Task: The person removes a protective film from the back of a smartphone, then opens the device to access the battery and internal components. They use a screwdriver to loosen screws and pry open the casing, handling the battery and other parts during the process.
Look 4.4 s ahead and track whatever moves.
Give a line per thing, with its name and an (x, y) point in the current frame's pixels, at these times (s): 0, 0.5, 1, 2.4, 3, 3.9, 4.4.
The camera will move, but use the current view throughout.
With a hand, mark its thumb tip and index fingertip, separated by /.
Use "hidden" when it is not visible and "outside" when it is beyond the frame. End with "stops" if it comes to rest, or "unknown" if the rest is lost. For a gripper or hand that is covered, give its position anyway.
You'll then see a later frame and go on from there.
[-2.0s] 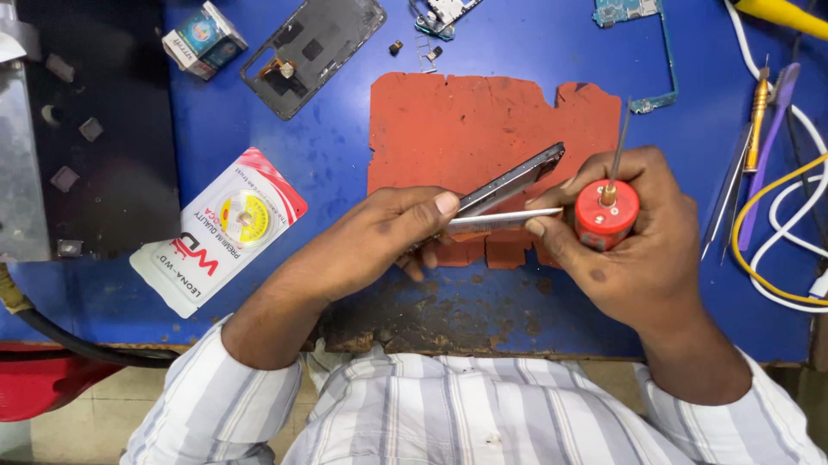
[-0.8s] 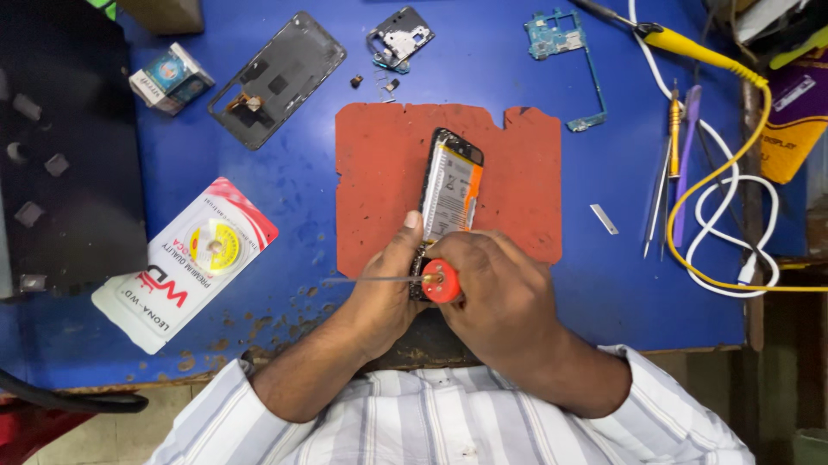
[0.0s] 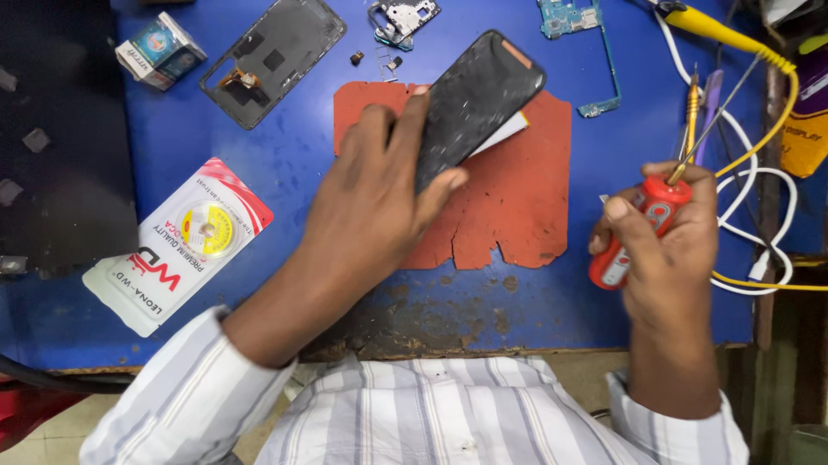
black smartphone: (463, 111) (417, 230) (430, 225) (441, 222) stops
white and yellow phone battery: (505, 130) (475, 118) stops
red electric screwdriver tool: (643, 227) (581, 257) (570, 253) (572, 256) (572, 261) stops
left hand: (464, 181)/(420, 90) (415, 282)/(409, 192) (449, 275)/(447, 190) stops
right hand: (613, 204)/(651, 182) (553, 264)/(569, 222) (566, 261)/(570, 218) (560, 264)/(572, 221) (563, 268)/(573, 228) stops

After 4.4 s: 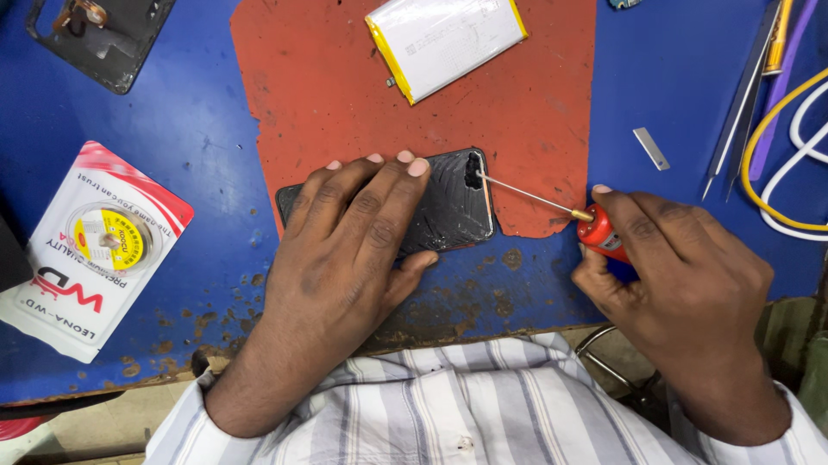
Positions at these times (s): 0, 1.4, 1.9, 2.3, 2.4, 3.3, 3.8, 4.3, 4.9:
right hand: (583, 245)/(604, 190) (594, 251)/(605, 202) (587, 233)/(594, 187) (586, 239)/(595, 191) (588, 240)/(597, 194) (585, 237)/(596, 203) stops

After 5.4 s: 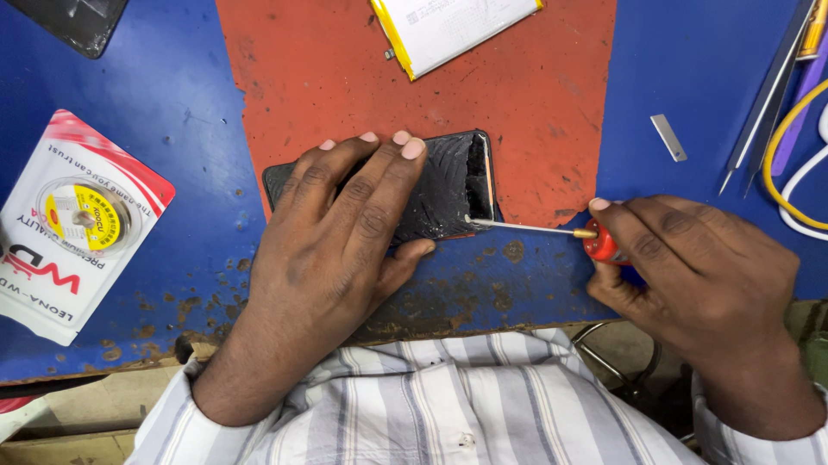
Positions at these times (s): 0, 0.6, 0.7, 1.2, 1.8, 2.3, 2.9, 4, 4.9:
black smartphone: (412, 189) (411, 188) (411, 188) (412, 189) (381, 184) (381, 184) (375, 197) (427, 231) (427, 231)
red electric screwdriver tool: (603, 242) (603, 243) (603, 243) (604, 244) (576, 303) (550, 373) (579, 263) (551, 255) (548, 256)
right hand: (582, 248)/(606, 203) (587, 253)/(605, 206) (586, 250)/(604, 206) (591, 254)/(605, 211) (569, 326)/(561, 261) (566, 387)/(547, 341) (551, 266)/(582, 203) (527, 264)/(561, 204) (530, 264)/(555, 204)

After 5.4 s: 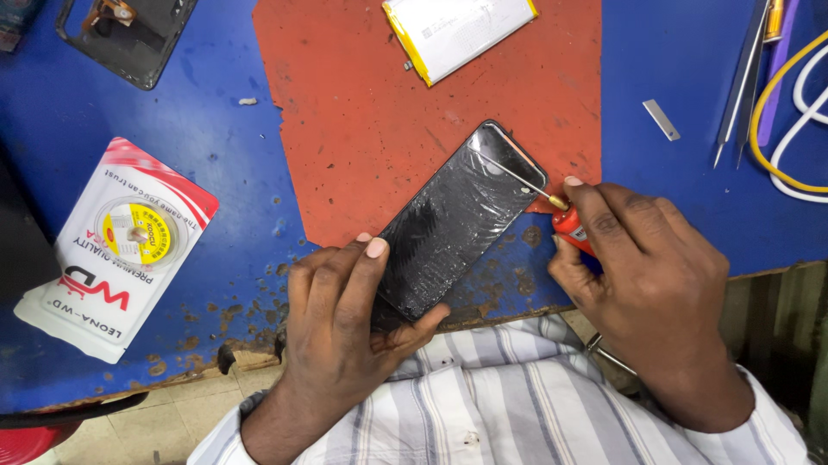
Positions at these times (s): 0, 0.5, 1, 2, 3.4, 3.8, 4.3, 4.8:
black smartphone: (454, 221) (454, 222) (454, 223) (452, 225) (448, 227) (441, 228) (439, 221) (440, 208)
red electric screwdriver tool: (573, 227) (576, 227) (575, 229) (576, 231) (575, 233) (573, 232) (592, 235) (571, 269)
left hand: (442, 311)/(375, 247) (442, 310)/(379, 246) (439, 310)/(386, 250) (434, 309)/(383, 250) (426, 307)/(378, 250) (420, 303)/(378, 247) (420, 296)/(378, 238) (397, 284)/(387, 246)
right hand: (558, 243)/(573, 178) (558, 245)/(575, 183) (560, 241)/(575, 183) (565, 240)/(573, 184) (566, 240)/(571, 187) (563, 244)/(571, 186) (573, 250)/(585, 191) (551, 290)/(538, 225)

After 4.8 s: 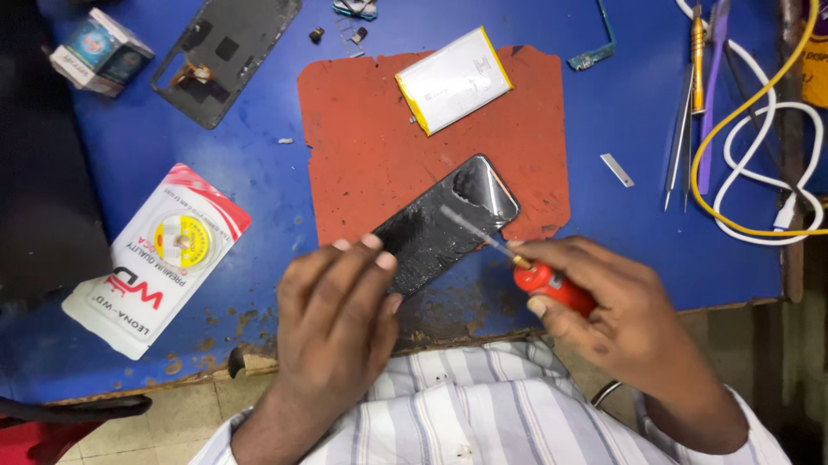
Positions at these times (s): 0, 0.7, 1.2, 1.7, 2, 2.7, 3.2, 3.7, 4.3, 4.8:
black smartphone: (437, 226) (437, 226) (437, 226) (437, 226) (437, 226) (437, 226) (438, 242) (445, 244) (444, 244) (435, 232)
red electric screwdriver tool: (551, 287) (479, 363) (474, 375) (473, 379) (535, 342) (573, 255) (563, 248) (559, 247) (556, 248) (596, 255)
left hand: (396, 296)/(388, 256) (408, 342)/(402, 338) (391, 362)/(377, 349) (365, 359)/(352, 353) (197, 339)/(192, 315) (293, 221)/(277, 191) (414, 320)/(377, 254) (433, 333)/(379, 270) (429, 332)/(378, 266) (429, 318)/(375, 257)
right hand: (535, 307)/(521, 248) (476, 394)/(452, 346) (476, 407)/(449, 360) (486, 410)/(445, 362) (526, 369)/(503, 328) (554, 261)/(570, 215) (547, 255)/(563, 204) (540, 255)/(558, 203) (540, 255)/(553, 207) (571, 255)/(588, 210)

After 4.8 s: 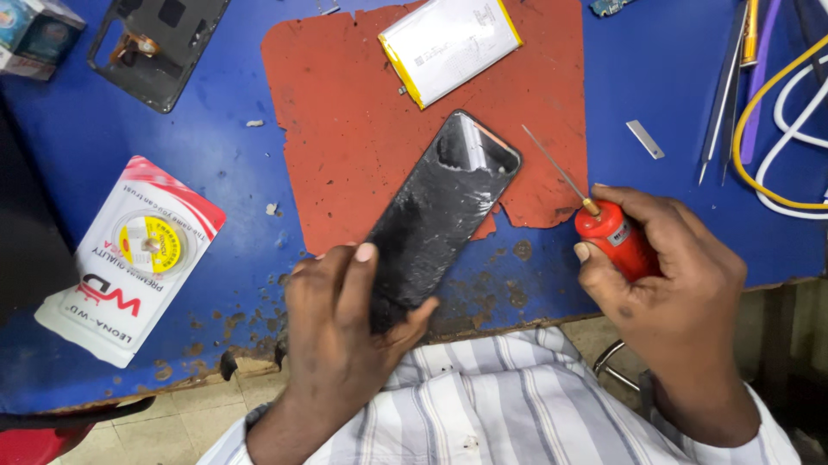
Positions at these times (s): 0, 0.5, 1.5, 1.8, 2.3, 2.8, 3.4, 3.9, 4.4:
black smartphone: (435, 220) (472, 217) (453, 159) (458, 143) (472, 190) (464, 190) stops
red electric screwdriver tool: (616, 240) (640, 244) (696, 228) (686, 233) (524, 264) (493, 268) (493, 271) (496, 273) (499, 276)
left hand: (432, 308)/(368, 253) (441, 250)/(513, 199) (412, 236)/(362, 98) (424, 237)/(357, 135) (417, 260)/(359, 168) (404, 262)/(346, 177) (408, 263)/(341, 173) stops
right hand: (587, 239)/(609, 190) (609, 245)/(635, 196) (653, 222)/(696, 187) (639, 226)/(684, 188) (514, 272)/(516, 219) (485, 280)/(486, 222) (489, 280)/(485, 224) (495, 284)/(491, 231) (494, 287)/(493, 232)

